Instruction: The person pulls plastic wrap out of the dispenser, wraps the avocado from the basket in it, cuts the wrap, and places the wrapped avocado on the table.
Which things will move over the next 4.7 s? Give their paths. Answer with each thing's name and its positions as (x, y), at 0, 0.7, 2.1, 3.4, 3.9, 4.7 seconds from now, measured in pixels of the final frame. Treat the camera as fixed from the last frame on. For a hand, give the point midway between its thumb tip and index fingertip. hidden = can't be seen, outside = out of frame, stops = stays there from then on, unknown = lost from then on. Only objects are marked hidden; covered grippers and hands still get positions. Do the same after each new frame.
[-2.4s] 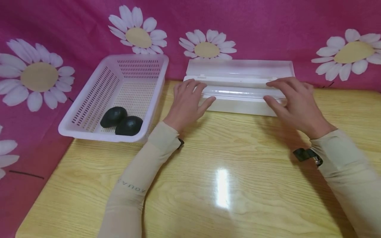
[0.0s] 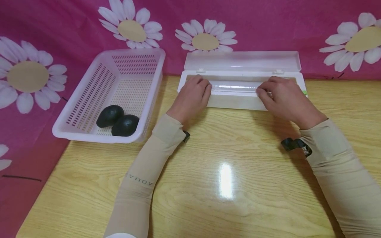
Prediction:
clear plastic wrap: (235, 88) (235, 87) (234, 85) (235, 82) stops
left hand: (213, 89) (211, 87) (210, 84) (207, 84) (205, 81) (203, 77)
right hand: (257, 93) (262, 90) (260, 85) (265, 80) (266, 79) (269, 76)

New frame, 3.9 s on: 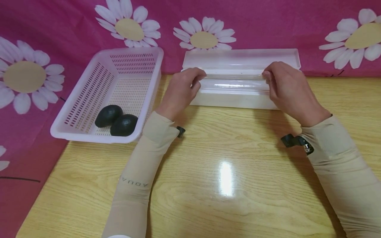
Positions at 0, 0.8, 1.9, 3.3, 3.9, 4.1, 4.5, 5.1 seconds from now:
clear plastic wrap: (235, 80) (234, 79) (236, 79) (242, 79) (243, 79) (244, 79) (245, 78) (246, 77)
right hand: (265, 77) (268, 75) (273, 84) (289, 84) (290, 84) (292, 83) (296, 79) (298, 75)

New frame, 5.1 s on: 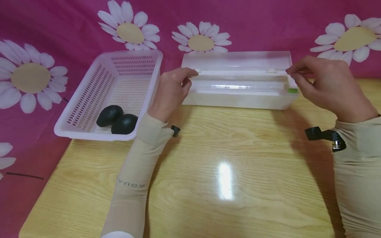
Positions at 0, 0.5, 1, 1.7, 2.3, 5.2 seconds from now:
left hand: (196, 78) (190, 77) (192, 77) (188, 74) (184, 70) (162, 75)
right hand: (289, 76) (288, 75) (286, 76) (295, 70) (303, 64) (346, 64)

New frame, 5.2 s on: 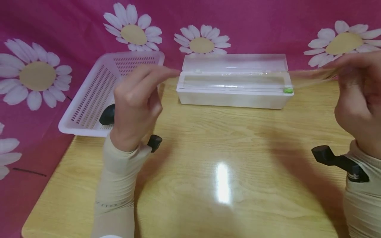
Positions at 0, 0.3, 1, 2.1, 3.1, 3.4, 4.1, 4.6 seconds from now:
clear plastic wrap: (238, 76) (239, 90) (236, 120) (230, 132) stops
left hand: (169, 74) (170, 90) (168, 133) (183, 162) (189, 165) (191, 167) (192, 167) (194, 162)

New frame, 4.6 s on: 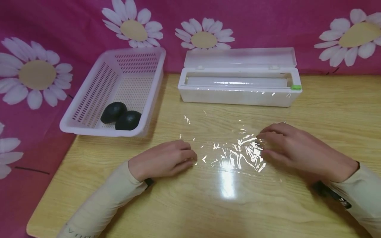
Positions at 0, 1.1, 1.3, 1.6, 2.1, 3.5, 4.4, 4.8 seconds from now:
dark green avocado: (129, 121) (129, 121) (129, 121) (129, 121) (129, 121) (128, 117) (125, 105) (127, 96)
left hand: (196, 162) (177, 138) (168, 129) (151, 112) (138, 108) (142, 119) (138, 107) (139, 95)

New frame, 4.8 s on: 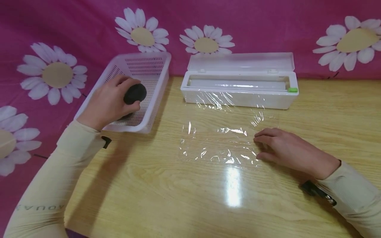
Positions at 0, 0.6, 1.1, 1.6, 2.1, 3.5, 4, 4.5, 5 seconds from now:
dark green avocado: (133, 95) (158, 98) (185, 108) (206, 119) (224, 128) (231, 128) stops
left hand: (144, 95) (169, 98) (195, 108) (215, 120) (232, 129) (233, 127) (219, 131) (209, 141) (196, 156)
right hand: (255, 147) (255, 147) (255, 147) (255, 147) (256, 147) (256, 147) (256, 147) (253, 152) (259, 169)

